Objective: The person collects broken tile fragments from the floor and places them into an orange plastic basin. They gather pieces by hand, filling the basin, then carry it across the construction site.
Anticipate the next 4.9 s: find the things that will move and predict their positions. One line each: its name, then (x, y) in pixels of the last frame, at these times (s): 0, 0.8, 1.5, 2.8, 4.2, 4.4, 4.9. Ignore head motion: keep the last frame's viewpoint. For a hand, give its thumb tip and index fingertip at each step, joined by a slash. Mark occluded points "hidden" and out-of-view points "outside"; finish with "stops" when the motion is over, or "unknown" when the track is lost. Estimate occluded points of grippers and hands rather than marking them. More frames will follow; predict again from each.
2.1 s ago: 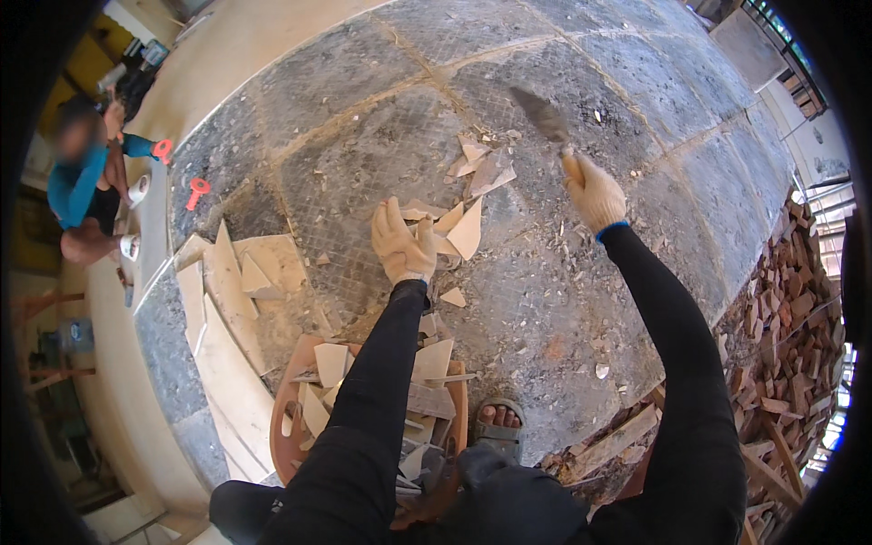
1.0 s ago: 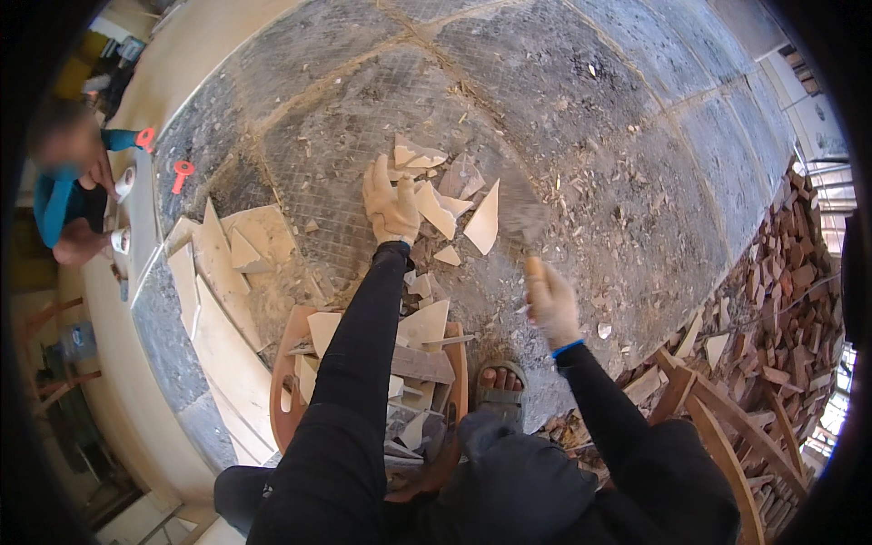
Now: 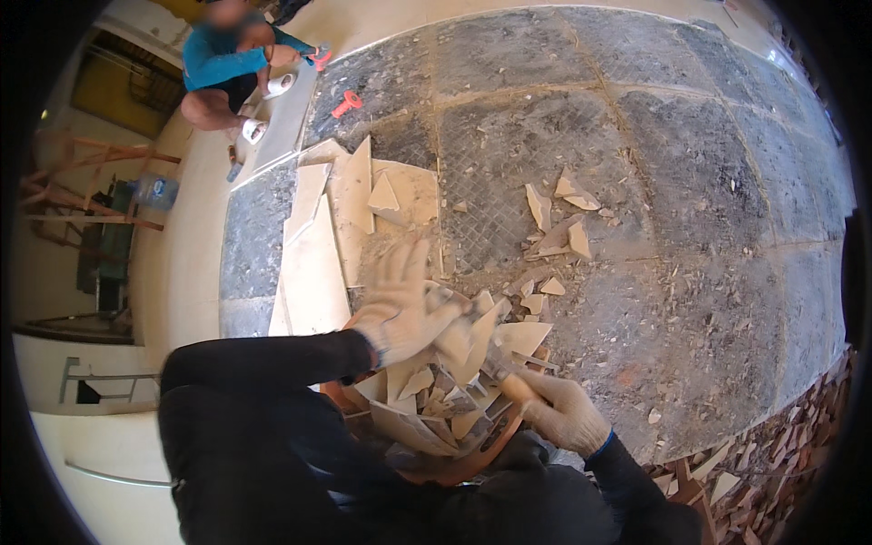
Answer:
trowel with wooden handle: (493, 362) (658, 250) (575, 274) (488, 379) (542, 267) (529, 279) (459, 374)
bunch of grey and cream tile shards: (564, 238) (564, 238) (550, 271) (459, 343) hidden hidden hidden
bunch of small beige tile shards: (561, 199) (561, 199) (561, 199) (561, 199) (515, 228) (509, 228) (401, 340)
left hand: (451, 307)/(424, 239) (532, 217)/(502, 183) (554, 246)/(535, 202) (438, 309)/(419, 242) (515, 231)/(483, 204) (511, 230)/(479, 198) (348, 290)/(350, 278)
right hand: (521, 405)/(512, 380) (650, 296)/(644, 301) (596, 303)/(589, 295) (516, 423)/(516, 386) (568, 283)/(569, 274) (541, 308)/(544, 290) (511, 427)/(501, 388)

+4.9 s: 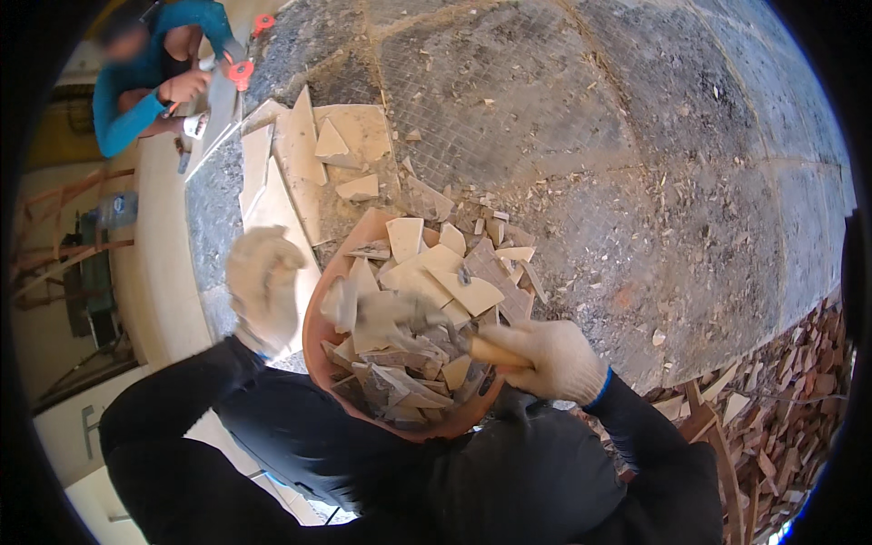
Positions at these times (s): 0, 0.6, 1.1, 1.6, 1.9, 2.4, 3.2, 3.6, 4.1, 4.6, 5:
trowel with wooden handle: (429, 327) (572, 210) (513, 245) (528, 247) (539, 233) (539, 230) (539, 230) (539, 230) (539, 230) (539, 230) hidden
orange plastic basin: (413, 324) (413, 324) (413, 324) (413, 324) (413, 324) (413, 324) (411, 315) (406, 309) (402, 304) (408, 312) (358, 339)
flat angular tile piece: (426, 199) (426, 199) (432, 179) (406, 208) (405, 216) (405, 216) (402, 189) (408, 189) (411, 192) (406, 189) hidden
left hand: (298, 254)/(298, 240) (418, 208)/(410, 164) (428, 195)/(427, 161) (387, 233)/(396, 220) (343, 310)/(355, 301) (330, 252)/(319, 259) (326, 262)/(333, 278) (317, 272)/(331, 278) (319, 277)/(327, 294) (326, 271)/(336, 288) (267, 328)/(276, 344)
right hand: (505, 370)/(488, 328) (604, 279)/(610, 244) (562, 275)/(550, 245) (566, 275)/(560, 244) (563, 298)/(564, 277) (520, 373)/(527, 377) (497, 342)/(511, 336) (506, 297)/(512, 309) (534, 292)/(524, 307) (503, 286)/(510, 309) (498, 354)/(498, 368)

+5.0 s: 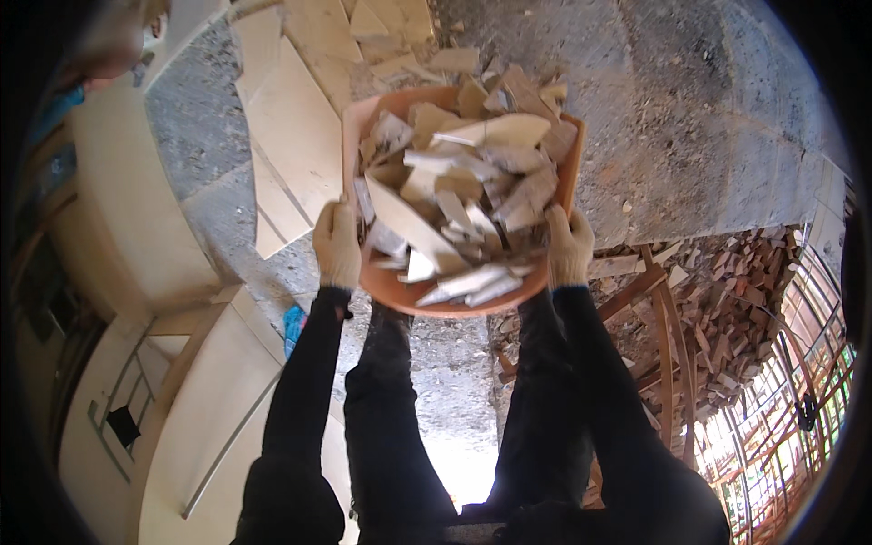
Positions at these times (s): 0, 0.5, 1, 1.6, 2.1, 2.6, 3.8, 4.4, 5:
orange plastic basin: (459, 199) (500, 466) (657, 443) (567, 538) outside (419, 534) (431, 534) (448, 537) (456, 537)
left hand: (342, 204)/(353, 218) (262, 429)/(259, 413) unknown
right hand: (555, 208)/(549, 218) (702, 441)/(665, 432) (653, 505)/(630, 465) outside outside/(375, 540) (374, 544)/(365, 533) (402, 539)/(400, 533) (425, 540)/(422, 536) (436, 541)/(434, 538)

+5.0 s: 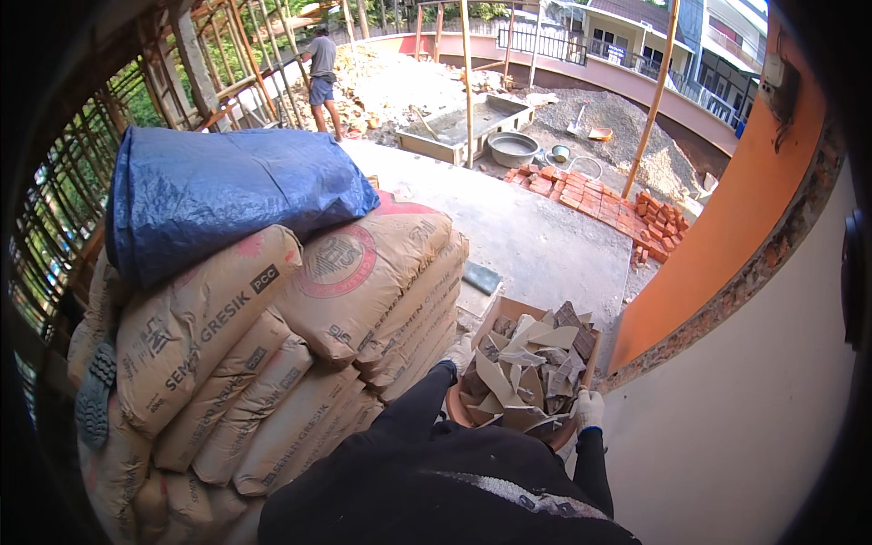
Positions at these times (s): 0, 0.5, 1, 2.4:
orange plastic basin: (525, 371) (542, 286) (526, 233) (478, 143)
left hand: (473, 342)/(466, 338) (491, 263)/(487, 277) (476, 220)/(474, 234) (448, 146)/(450, 153)
right hand: (583, 386)/(581, 396) (591, 290)/(593, 303) (571, 228)/(572, 239) (502, 134)/(507, 139)

